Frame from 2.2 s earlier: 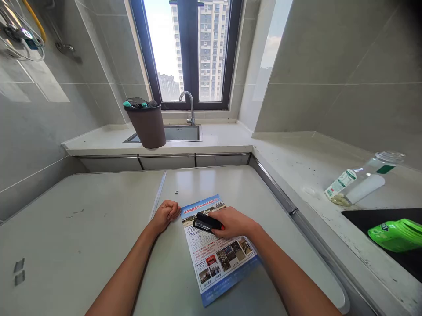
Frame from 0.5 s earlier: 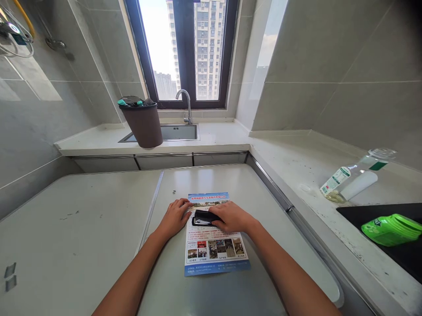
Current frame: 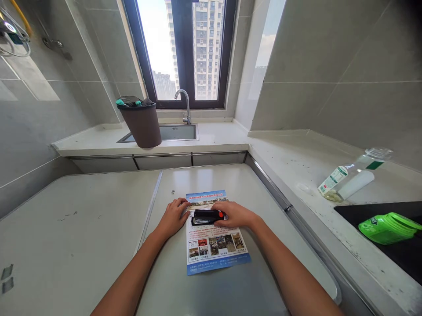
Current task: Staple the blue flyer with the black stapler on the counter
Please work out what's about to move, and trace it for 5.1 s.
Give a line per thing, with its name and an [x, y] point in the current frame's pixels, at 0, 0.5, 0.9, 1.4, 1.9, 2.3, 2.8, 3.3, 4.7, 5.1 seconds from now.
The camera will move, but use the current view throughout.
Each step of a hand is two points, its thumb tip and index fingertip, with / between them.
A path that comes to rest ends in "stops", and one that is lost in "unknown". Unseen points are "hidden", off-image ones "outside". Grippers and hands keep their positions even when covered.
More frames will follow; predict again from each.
black stapler: [208, 217] [208, 217] [208, 217] [208, 217] [204, 209] [200, 209] [205, 200] [209, 211] [213, 212] [213, 212]
left hand: [188, 211]/[192, 205] [187, 210]/[192, 206] [195, 228]/[196, 216] [194, 227]/[194, 218] [189, 209]/[188, 192] [188, 212]/[192, 200] [184, 207]/[187, 199] [179, 204]/[181, 197] [186, 215]/[192, 202] [186, 216]/[192, 203]
right hand: [216, 226]/[213, 215] [219, 216]/[214, 213] [221, 218]/[215, 213] [213, 227]/[209, 213] [210, 212]/[203, 205] [209, 210]/[199, 209] [216, 205]/[204, 200] [211, 218]/[211, 212] [192, 226]/[183, 217] [192, 226]/[186, 218]

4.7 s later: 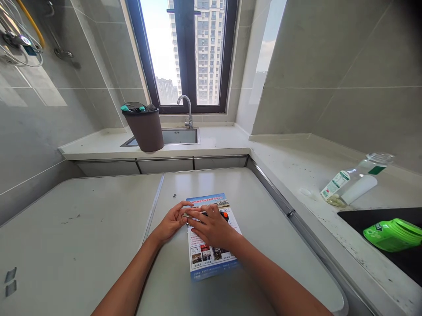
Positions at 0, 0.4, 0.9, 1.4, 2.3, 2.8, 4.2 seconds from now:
left hand: [188, 219]/[193, 206] [188, 220]/[194, 207] [183, 212]/[188, 204] [181, 209]/[186, 204] [174, 199]/[174, 201] [172, 199]/[172, 200] [178, 207]/[178, 207]
right hand: [194, 230]/[185, 221] [194, 231]/[188, 222] [204, 214]/[196, 205] [243, 191]/[241, 189] [235, 194]/[234, 191] [234, 194]/[233, 192] [234, 195]/[232, 194]

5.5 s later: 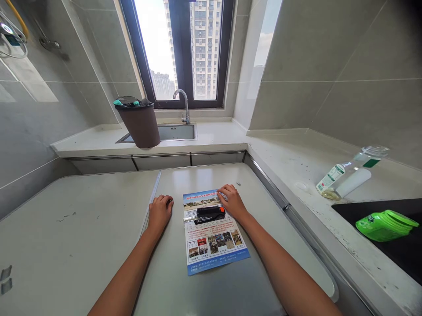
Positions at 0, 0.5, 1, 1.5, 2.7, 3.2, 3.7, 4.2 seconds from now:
left hand: [172, 202]/[173, 201] [172, 201]/[174, 200] [172, 202]/[174, 200] [177, 201]/[179, 199] [190, 212]/[191, 210] [192, 218]/[194, 217] stops
right hand: [219, 193]/[216, 193] [219, 193]/[216, 193] [216, 196]/[213, 198] [216, 197]/[212, 198] [205, 218]/[204, 211] stops

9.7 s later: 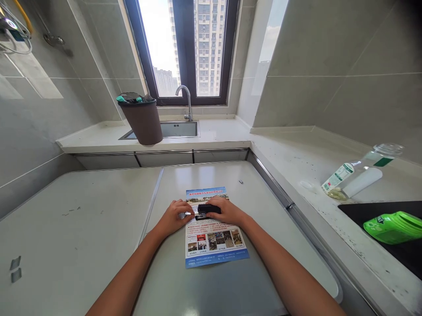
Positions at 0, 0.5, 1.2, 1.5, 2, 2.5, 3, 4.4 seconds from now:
black stapler: [210, 211] [210, 211] [210, 211] [210, 210] [210, 210] [203, 217] [218, 219] [245, 216]
blue flyer: [212, 225] [212, 225] [212, 225] [212, 225] [212, 225] [212, 225] [229, 227] [249, 224]
left hand: [194, 215]/[194, 217] [193, 216]/[193, 217] [193, 216]/[193, 217] [193, 216]/[193, 218] [185, 217]/[188, 212] [194, 217]/[193, 213] [188, 211]/[187, 210] [180, 198]/[179, 202]
right hand: [207, 216]/[205, 210] [207, 216]/[206, 210] [207, 216]/[206, 209] [207, 216]/[206, 209] [207, 216]/[206, 210] [200, 221]/[199, 213] [224, 225]/[219, 220] [241, 185]/[241, 184]

